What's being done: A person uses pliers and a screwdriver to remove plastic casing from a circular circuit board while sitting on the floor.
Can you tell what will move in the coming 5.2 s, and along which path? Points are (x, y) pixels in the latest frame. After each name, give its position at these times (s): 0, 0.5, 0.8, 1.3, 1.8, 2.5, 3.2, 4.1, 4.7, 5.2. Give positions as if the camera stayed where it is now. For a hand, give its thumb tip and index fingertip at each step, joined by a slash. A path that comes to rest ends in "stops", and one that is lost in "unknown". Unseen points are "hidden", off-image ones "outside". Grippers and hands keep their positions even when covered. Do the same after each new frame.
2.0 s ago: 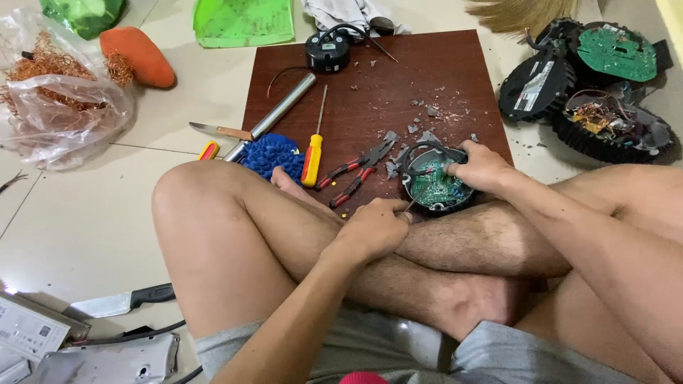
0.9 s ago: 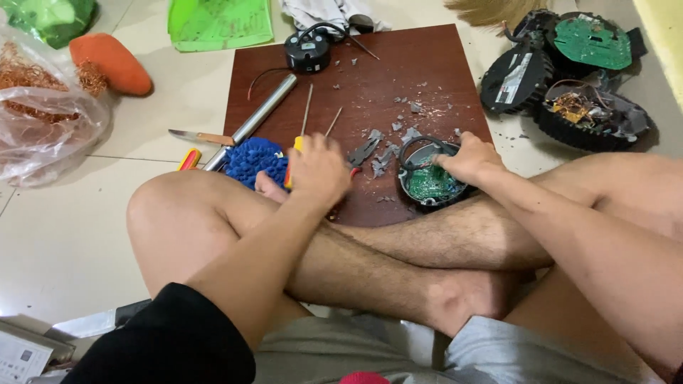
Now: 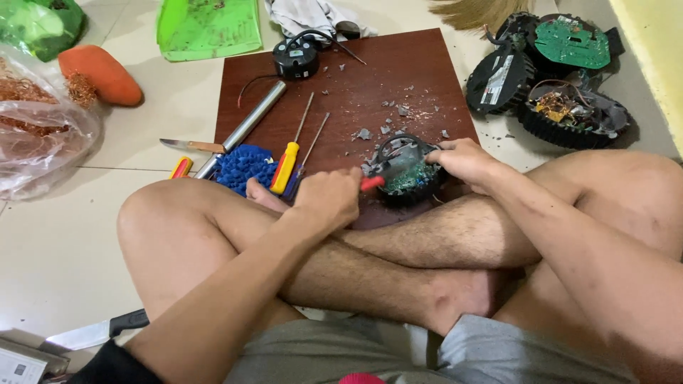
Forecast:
round black casing with green circuit board: (411, 171) (405, 177) (406, 177) (408, 176) (411, 184) (412, 177) (408, 175) (398, 179) (401, 179) (410, 160)
red and black pliers: (371, 181) (378, 186) (381, 184) (386, 184) (380, 202) (379, 192) (367, 191) (371, 208) (369, 211) (392, 208)
left hand: (347, 192)/(349, 184) (356, 192)/(351, 183) (357, 180)/(359, 168) (379, 197)/(369, 190) (384, 197)/(386, 212) (380, 204)/(376, 210) (348, 204)/(346, 195) (358, 206)/(363, 193) (375, 213)/(370, 225) (399, 196)/(406, 205)
right hand: (417, 161)/(434, 148) (421, 164)/(426, 152) (420, 166)/(424, 153) (423, 166)/(424, 158) (420, 162)/(419, 156) (423, 163)/(418, 150) (543, 93)/(548, 97) (421, 166)/(434, 155) (414, 171)/(427, 161) (427, 155)/(448, 147)

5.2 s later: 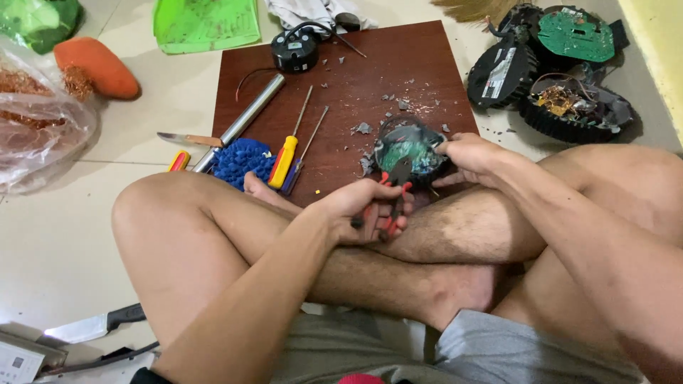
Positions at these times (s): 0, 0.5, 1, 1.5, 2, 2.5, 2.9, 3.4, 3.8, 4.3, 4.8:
round black casing with green circuit board: (411, 154) (409, 157) (405, 165) (406, 179) (403, 178) (403, 170) (399, 174) (415, 147) (413, 156) (399, 171) (398, 172)
red and black pliers: (393, 201) (371, 185) (377, 188) (381, 194) (383, 207) (367, 178) (367, 197) stops
left hand: (399, 190)/(407, 199) (353, 192)/(357, 184) (362, 186)/(367, 166) (366, 194)/(376, 178) (389, 217)/(386, 226) (361, 198)/(354, 191) (346, 214)/(350, 197) (351, 213)/(354, 196) (350, 208)/(353, 194) (355, 196)/(353, 178) (352, 197)/(354, 178)
right hand: (428, 148)/(449, 140) (429, 152)/(444, 141) (427, 157)/(445, 144) (420, 165)/(435, 155) (425, 165)/(432, 157) (431, 156)/(446, 147) (411, 177)/(428, 153) (431, 140)/(447, 121) (436, 148)/(453, 139) (404, 162)/(444, 154) (411, 175)/(436, 159)

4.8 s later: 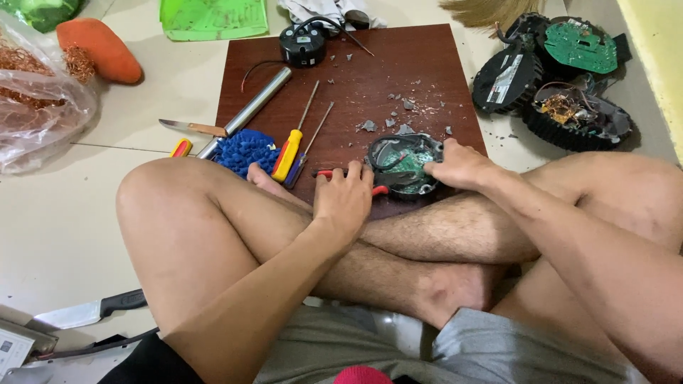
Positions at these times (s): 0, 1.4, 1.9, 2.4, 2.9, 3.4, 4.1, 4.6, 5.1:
red and black pliers: (374, 185) (379, 185) (387, 192) (386, 191) (382, 178) (379, 179) (386, 199) (372, 163) (367, 169)
left hand: (359, 187)/(362, 169) (360, 185)/(360, 183) (371, 191)/(366, 184) (389, 206)/(389, 210) (366, 182)/(366, 170) (362, 179)/(372, 163) (401, 189)/(402, 203) (369, 182)/(357, 176) (353, 187)/(349, 173)
right hand: (419, 168)/(443, 154) (424, 154)/(441, 152) (421, 162)/(444, 152) (430, 153)/(451, 142) (426, 155)/(449, 145) (423, 159)/(444, 149) (432, 158)/(450, 146) (430, 151)/(448, 146) (407, 160)/(437, 154)

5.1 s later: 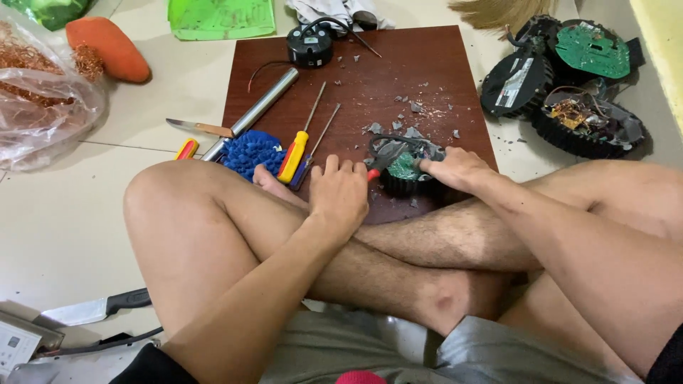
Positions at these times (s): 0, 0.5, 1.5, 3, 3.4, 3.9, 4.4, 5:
red and black pliers: (372, 173) (372, 177) (369, 181) (377, 186) (369, 187) (379, 194) (384, 193) (387, 209)
left hand: (358, 191)/(355, 176) (355, 183)/(353, 164) (361, 186)/(360, 168) (364, 188)/(370, 172) (355, 190)/(357, 173) (368, 192)/(366, 186) (375, 191)/(370, 181) (401, 202)/(394, 219)
right hand: (413, 164)/(443, 158) (418, 168)/(444, 150) (422, 180)/(427, 172) (410, 174)/(433, 156) (424, 149)/(444, 148) (426, 160)/(434, 156) (426, 164)/(433, 158) (435, 163)/(443, 158)

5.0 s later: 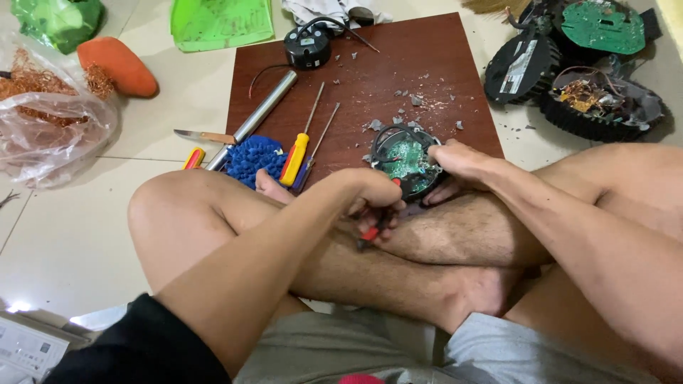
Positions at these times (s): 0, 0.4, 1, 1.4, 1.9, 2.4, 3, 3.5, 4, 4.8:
round black casing with green circuit board: (406, 161) (405, 148) (413, 173) (417, 170) (424, 146) (421, 160) (418, 155) (413, 162) stops
red and black pliers: (385, 211) (391, 210) (398, 191) (403, 190) (387, 177) (376, 178) (373, 176) (371, 182) (373, 180) (362, 176)
left hand: (400, 204)/(392, 221) (404, 218)/(396, 217) (390, 206)/(380, 199) (404, 206)/(388, 204) (411, 180)/(398, 188) (366, 187)/(364, 174) (369, 179)/(369, 167) (357, 191)/(356, 174) (357, 189)/(357, 173) (348, 194)/(345, 178)
right hand: (431, 162)/(441, 156) (423, 146)/(437, 133) (428, 136)/(432, 149) (431, 129)/(433, 144) (450, 142)/(457, 139) (448, 129)/(454, 130) (439, 148)/(427, 158) (539, 103)/(528, 99) (562, 84)/(567, 81) (435, 145)/(432, 138)

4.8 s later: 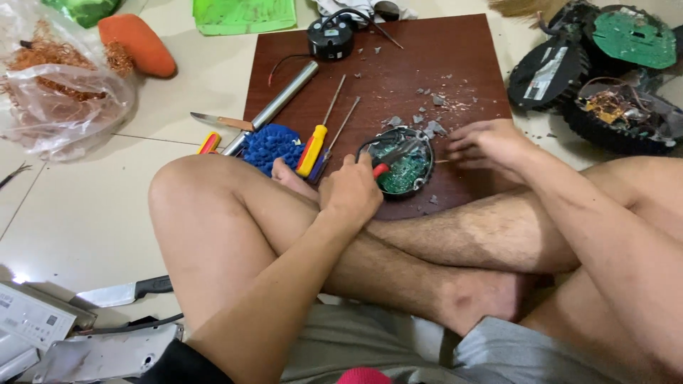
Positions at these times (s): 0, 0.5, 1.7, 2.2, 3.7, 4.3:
round black casing with green circuit board: (399, 164) (399, 164) (444, 159) (443, 160) (450, 153) (448, 154)
blue-handled screwdriver: (333, 141) (333, 141) (333, 141) (333, 141) (342, 145) (358, 148)
left hand: (365, 186)/(363, 169) (367, 189)/(367, 174) (370, 176)/(361, 164) (369, 182)/(360, 165) (339, 161)/(325, 151) (356, 151)/(349, 158)
right hand: (457, 142)/(453, 134) (447, 149)/(444, 147) (451, 163)/(477, 148) (447, 177)/(470, 151) (444, 169)/(480, 145) (443, 168)/(475, 145)

